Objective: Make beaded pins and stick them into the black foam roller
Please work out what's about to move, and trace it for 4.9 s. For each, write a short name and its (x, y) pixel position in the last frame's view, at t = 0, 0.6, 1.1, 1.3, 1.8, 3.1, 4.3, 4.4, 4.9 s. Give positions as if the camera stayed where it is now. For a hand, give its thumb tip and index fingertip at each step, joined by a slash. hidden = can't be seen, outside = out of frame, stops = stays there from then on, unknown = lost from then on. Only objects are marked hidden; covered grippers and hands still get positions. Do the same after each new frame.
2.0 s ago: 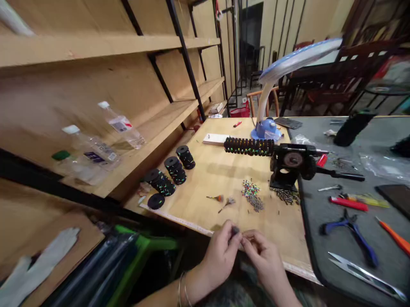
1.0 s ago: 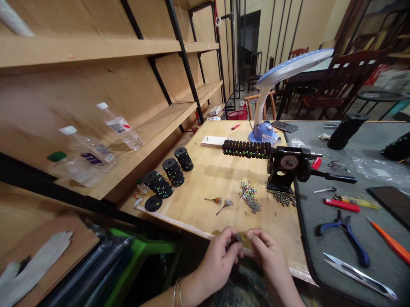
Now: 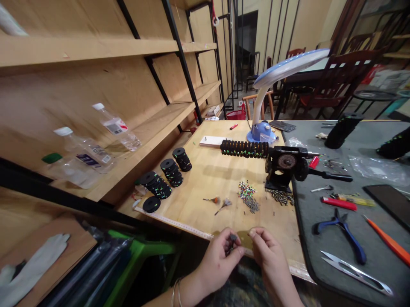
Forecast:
gray-tufted needle tool: (233, 239) (231, 236) (232, 238) (230, 240) (227, 222) (227, 231) (211, 243) stops
left hand: (244, 249)/(239, 248) (244, 245)/(238, 244) (243, 246)/(241, 249) (244, 242)/(244, 246) (234, 223)/(235, 228) (246, 240)/(247, 229) (232, 239)/(231, 249) stops
right hand: (250, 230)/(251, 236) (248, 231)/(251, 239) (246, 234)/(248, 242) (245, 233)/(246, 241) (238, 244)/(239, 252) (252, 237)/(254, 248) (252, 241)/(247, 223) (251, 238)/(245, 221) (229, 245)/(226, 234)

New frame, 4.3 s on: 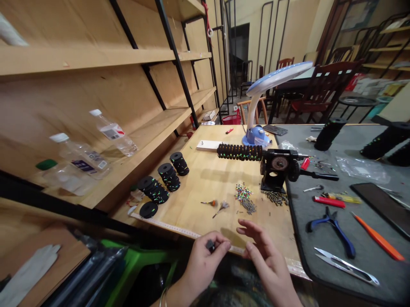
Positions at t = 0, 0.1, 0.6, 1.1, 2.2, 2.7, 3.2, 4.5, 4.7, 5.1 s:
gray-tufted needle tool: (210, 245) (209, 244) (212, 244) (209, 214) (205, 195) stops
small metal pin: hidden hidden hidden hidden hidden (265, 187) (250, 224) (237, 225) stops
left hand: (230, 240)/(229, 249) (229, 240)/(228, 247) (228, 239)/(228, 248) (220, 213)/(218, 211) (261, 195)/(263, 198) (260, 190)/(265, 189) (253, 220)/(248, 220) (237, 222)/(235, 222) stops
right hand: (250, 240)/(244, 223) (249, 237)/(243, 221) (227, 245)/(224, 235) (251, 233)/(249, 242) (268, 235)/(262, 240) (269, 236)/(262, 241) (260, 234)/(255, 240) (238, 230)/(240, 244) stops

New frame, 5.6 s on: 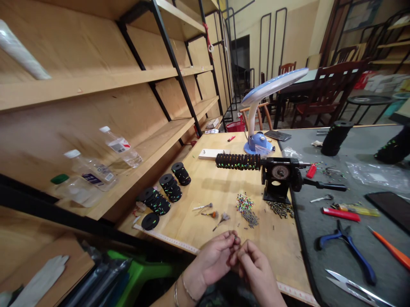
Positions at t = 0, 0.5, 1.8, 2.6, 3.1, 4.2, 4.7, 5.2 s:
gray-tufted needle tool: (206, 206) (206, 206) (206, 206) (206, 206) (206, 206) (206, 206) (207, 213) (208, 223)
left hand: (236, 237)/(235, 237) (236, 236)/(235, 238) (237, 239)/(236, 239) (220, 229)/(216, 236) (182, 228)/(182, 236) (216, 244)/(219, 251) (203, 205)/(210, 207) (206, 227)/(207, 229)
right hand: (237, 246)/(239, 261) (236, 247)/(240, 261) (237, 244)/(238, 256) (227, 246)/(224, 254) (235, 213)/(229, 213) (223, 258)/(224, 268) unknown

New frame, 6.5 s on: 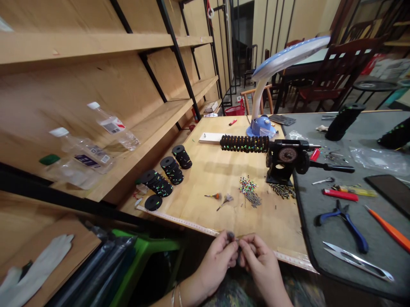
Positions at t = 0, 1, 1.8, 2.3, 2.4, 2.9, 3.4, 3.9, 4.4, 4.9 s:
left hand: (241, 240)/(235, 245) (240, 240)/(234, 247) (238, 237)/(233, 243) (238, 237)/(233, 244) (238, 238)/(233, 244) (239, 241)/(236, 249) (237, 237)/(233, 245) (238, 237)/(234, 244) (242, 241)/(236, 250) (243, 246)/(238, 252)
right hand: (240, 239)/(240, 247) (243, 240)/(242, 252) (240, 242)/(241, 256) (239, 242)/(241, 256) (240, 241)/(240, 253) (241, 239)/(239, 246) (241, 237)/(240, 245) (239, 241)/(238, 247) (238, 240)/(243, 248) (247, 234)/(246, 244)

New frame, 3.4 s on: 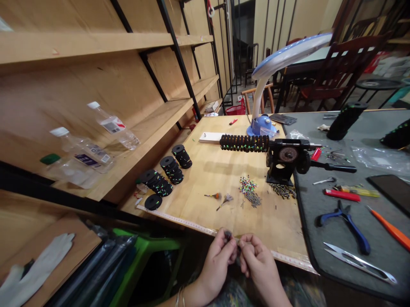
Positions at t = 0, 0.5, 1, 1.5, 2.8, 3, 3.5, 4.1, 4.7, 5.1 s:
gray-tufted needle tool: (228, 235) (229, 236) (233, 239) (234, 242) (227, 227) (229, 227) (215, 210) (227, 229) (235, 229) (235, 230)
left hand: (237, 237)/(233, 245) (237, 237)/(233, 244) (242, 242)/(236, 250) (242, 246)/(238, 253) (231, 230)/(230, 239) (232, 229)/(232, 237) (224, 213)/(221, 217) (234, 232)/(229, 238) (243, 235)/(240, 238) (242, 234)/(241, 238)
right hand: (241, 238)/(240, 246) (238, 241)/(237, 247) (238, 240)/(243, 248) (246, 234)/(246, 245) (242, 246)/(244, 254) (242, 249)/(244, 256) (249, 247)/(252, 254) (246, 240)/(245, 240) (246, 246)/(248, 242) (244, 244)/(243, 228)

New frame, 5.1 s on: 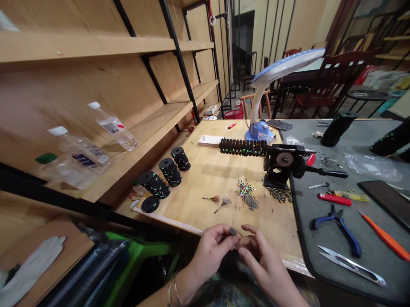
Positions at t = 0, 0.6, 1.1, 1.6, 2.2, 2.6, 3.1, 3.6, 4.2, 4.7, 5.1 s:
left hand: (240, 236)/(238, 241) (239, 240)/(233, 244) (240, 244)/(236, 247) (242, 243)/(235, 248) (241, 240)/(233, 248) (242, 239)/(234, 247) (238, 233)/(232, 241) (237, 233)/(231, 241) (235, 237)/(233, 243) (233, 234)/(232, 240) (232, 235)/(232, 242)
right hand: (242, 247)/(241, 231) (244, 240)/(246, 252) (243, 240)/(244, 251) (241, 237)/(241, 247) (242, 236)/(241, 245) (242, 236)/(242, 245) (241, 238)/(243, 251) stops

